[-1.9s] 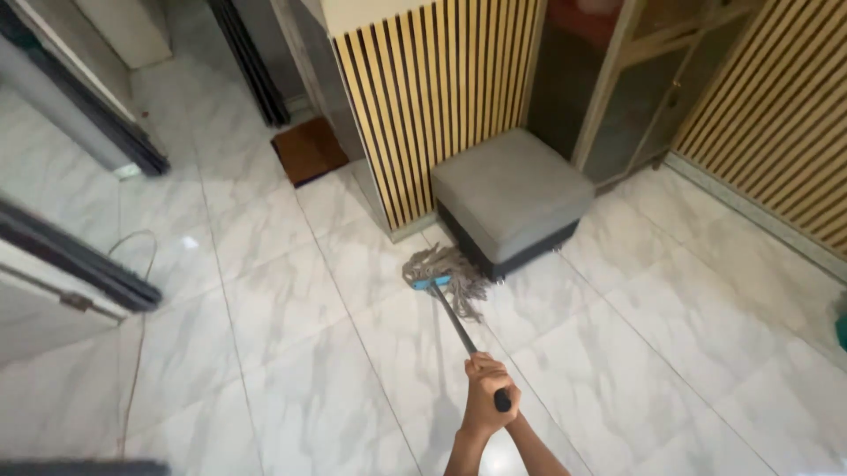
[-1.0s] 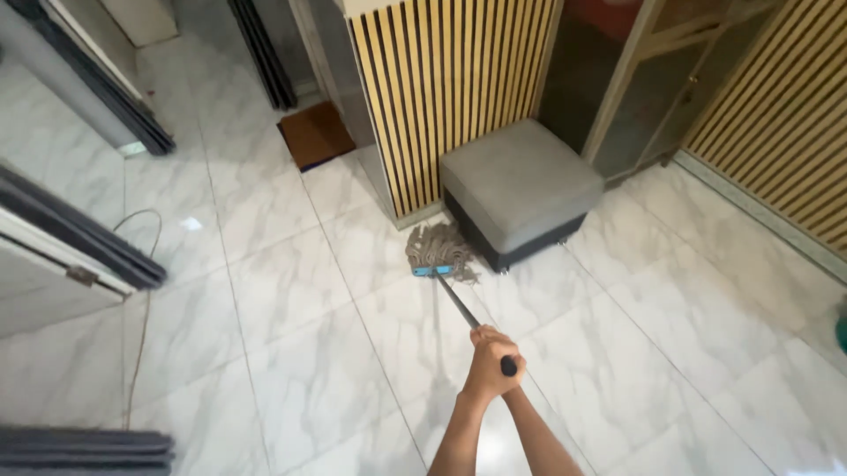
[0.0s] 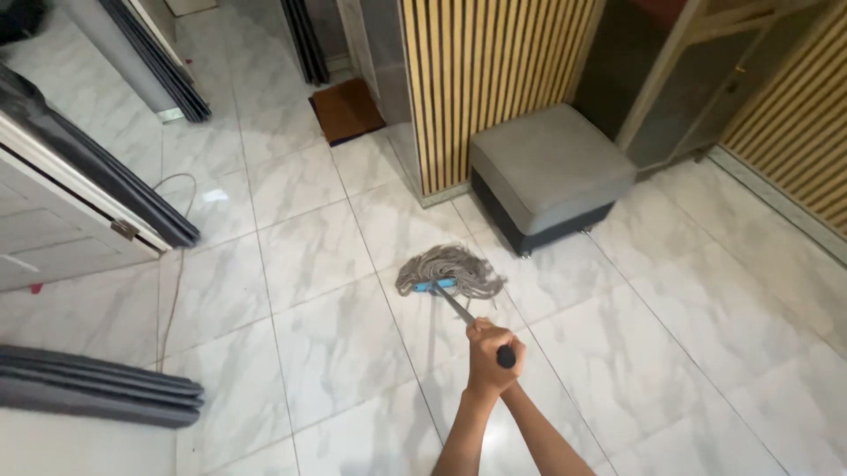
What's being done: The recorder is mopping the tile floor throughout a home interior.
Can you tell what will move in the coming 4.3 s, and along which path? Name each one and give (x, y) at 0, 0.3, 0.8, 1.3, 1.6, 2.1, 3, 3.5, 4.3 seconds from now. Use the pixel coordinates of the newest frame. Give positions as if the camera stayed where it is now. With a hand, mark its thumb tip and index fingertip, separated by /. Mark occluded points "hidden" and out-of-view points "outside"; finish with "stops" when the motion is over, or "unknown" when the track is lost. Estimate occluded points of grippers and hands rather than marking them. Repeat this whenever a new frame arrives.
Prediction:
string mop with blue clamp and gray handle: (441, 290) (419, 236) (427, 237) (467, 335) (482, 413) outside outside outside outside
left hand: (517, 341)/(507, 352) (483, 314)/(476, 317) (497, 331)/(490, 334) (547, 463)/(536, 469) outside outside outside outside outside
right hand: (468, 333)/(476, 338) (445, 299)/(457, 304) (455, 312)/(463, 312) (487, 414)/(497, 420) outside outside outside outside outside

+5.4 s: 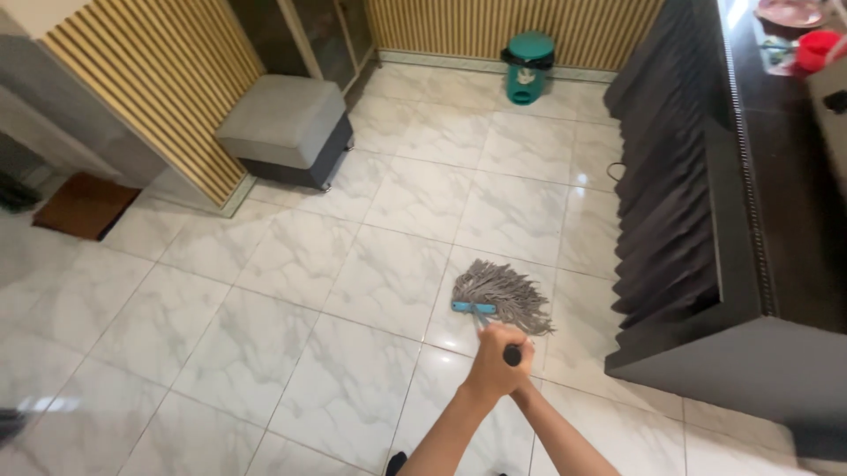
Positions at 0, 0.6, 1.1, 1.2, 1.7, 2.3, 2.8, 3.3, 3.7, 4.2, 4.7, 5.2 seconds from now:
string mop with blue clamp and gray handle: (476, 309) (331, 349) (264, 335) (254, 330) (199, 294) (139, 207) (119, 190) (118, 252) (82, 320) (42, 291) outside outside
left hand: (530, 343)/(522, 351) (427, 356)/(426, 364) (338, 381)/(338, 394) (325, 372)/(324, 387) (268, 333)/(267, 340) (218, 239)/(215, 245) (196, 198)/(192, 203) (141, 227)/(141, 234) (65, 247)/(69, 266) (62, 267)/(62, 273) (61, 258)/(53, 260) (68, 273)/(62, 279)
right hand: (486, 344)/(484, 336) (391, 365)/(391, 361) (312, 396)/(324, 391) (303, 386)/(312, 381) (255, 350)/(270, 348) (209, 265)/(223, 261) (205, 234)/(201, 231) (184, 273)/(192, 275) (143, 304)/(148, 307) (116, 309)/(116, 313) (116, 275)/(99, 266) outside/(1, 287)

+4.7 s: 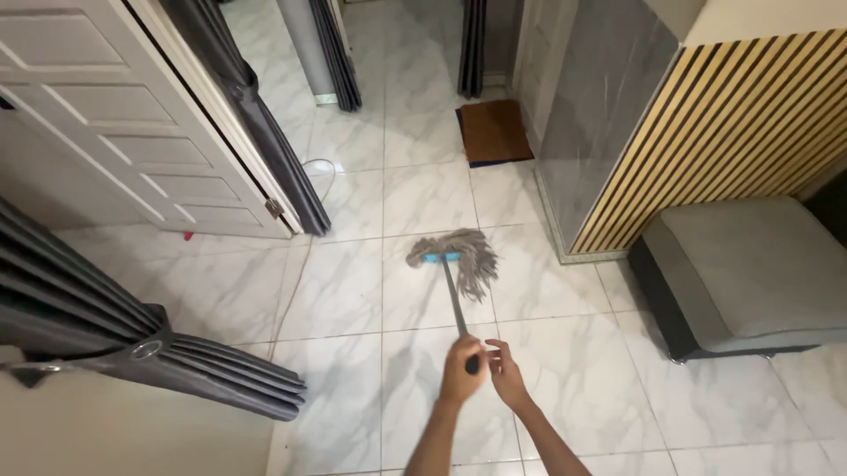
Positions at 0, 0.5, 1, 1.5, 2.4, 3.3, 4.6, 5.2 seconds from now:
string mop with blue clamp and gray handle: (445, 262) (435, 350) (384, 438) (375, 306) (349, 351) (311, 337) (282, 337) (260, 328)
left hand: (484, 350)/(479, 347) (478, 388)/(468, 381) (423, 460)/(412, 462) (426, 388)/(419, 389) (426, 351)/(416, 345) (395, 370)/(387, 379) (387, 363)/(379, 361) (355, 403)/(342, 390)
right hand: (485, 363)/(484, 340) (435, 374)/(439, 373) (384, 468)/(383, 470) (396, 381)/(395, 383) (395, 333)/(400, 335) (371, 373)/(358, 371) (362, 351)/(352, 359) (320, 402)/(321, 406)

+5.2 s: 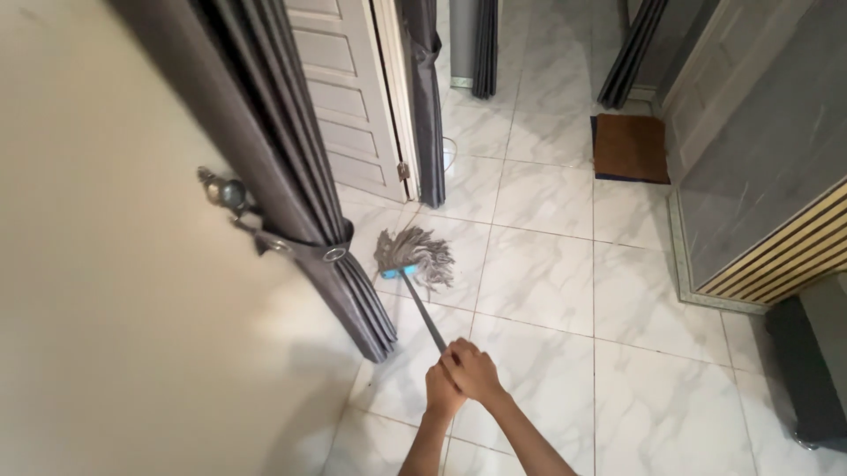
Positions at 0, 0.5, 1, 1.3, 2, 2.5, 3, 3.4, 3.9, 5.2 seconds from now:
string mop with blue clamp and gray handle: (404, 275) (408, 391) (382, 425) (387, 405) (441, 364) (452, 355) (467, 285) (480, 247) (486, 193) (479, 87)
left hand: (474, 370)/(464, 355) (488, 366)/(475, 359) (458, 398)/(452, 405) (454, 414)/(441, 431) outside (469, 437)/(456, 417) (489, 381)/(479, 359) (509, 332)/(496, 314) (503, 272)/(491, 254) (472, 127)/(471, 125)
right hand: (448, 358)/(445, 362) (452, 347)/(455, 350) (448, 374)/(435, 379) (462, 371)/(450, 373) (493, 465)/(458, 426) (418, 452)/(426, 451) (458, 369)/(463, 376) (481, 316)/(487, 323) (478, 245)/(482, 251) (459, 110)/(462, 110)

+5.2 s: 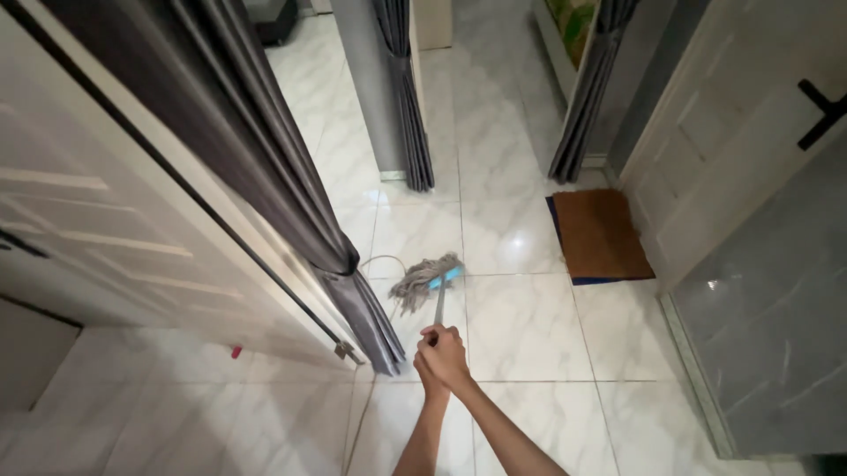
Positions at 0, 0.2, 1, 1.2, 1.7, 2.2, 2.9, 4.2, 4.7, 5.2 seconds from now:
string mop with blue clamp and gray handle: (443, 280) (436, 243) (469, 313) (463, 318) (447, 285) (430, 199) (427, 161) (451, 285) (442, 238) (471, 244)
left hand: (443, 339)/(440, 331) (443, 324)/(442, 321) (480, 354)/(476, 353) (471, 365)/(467, 365) (461, 330)/(461, 337) (444, 253)/(447, 251) (445, 200)/(437, 192) (487, 299)/(490, 302) (467, 277)/(467, 281) (488, 264)/(487, 268)
right hand: (422, 344)/(426, 334) (421, 321)/(425, 312) (462, 368)/(462, 352) (452, 384)/(450, 367) (445, 367)/(440, 357) (435, 259)/(432, 257) (430, 234)/(429, 225) (475, 309)/(469, 310) (467, 300)/(458, 297) (485, 303)/(483, 299)

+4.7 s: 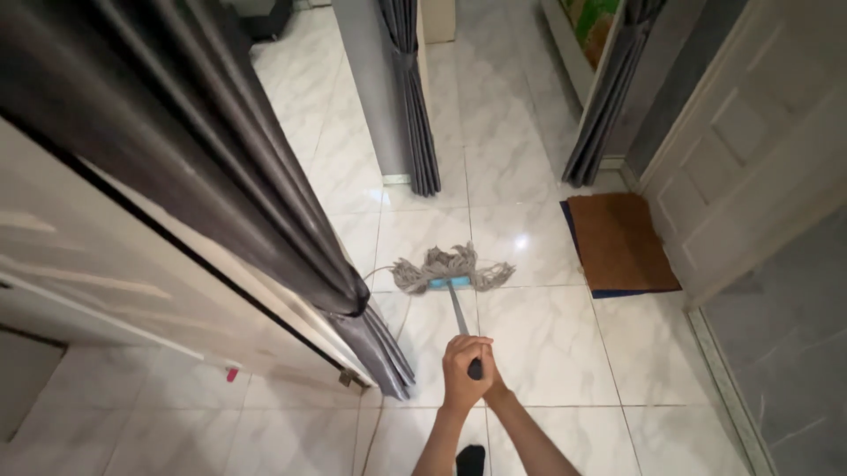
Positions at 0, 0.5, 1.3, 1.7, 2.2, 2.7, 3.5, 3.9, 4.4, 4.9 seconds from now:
string mop with blue clamp and gray handle: (450, 286) (482, 288) (469, 186) (481, 213) (532, 281) (552, 189) (565, 185) (619, 284) (757, 419) (804, 427)
left hand: (485, 348)/(485, 353) (511, 336)/(510, 341) (479, 236)/(481, 238) (490, 259)/(492, 261) (526, 318)/(530, 320) (565, 235)/(564, 239) (568, 236)/(568, 239) (628, 298)/(624, 302) (759, 464)/(756, 464) (768, 461)/(762, 463)
right hand: (478, 349)/(467, 344) (495, 343)/(493, 337) (469, 284)/(470, 277) (489, 282)/(484, 273) (542, 317)/(535, 307) (558, 247)/(552, 243) (548, 264)/(549, 261) (591, 337)/(596, 338) (674, 430)/(686, 445) (679, 431)/(684, 423)

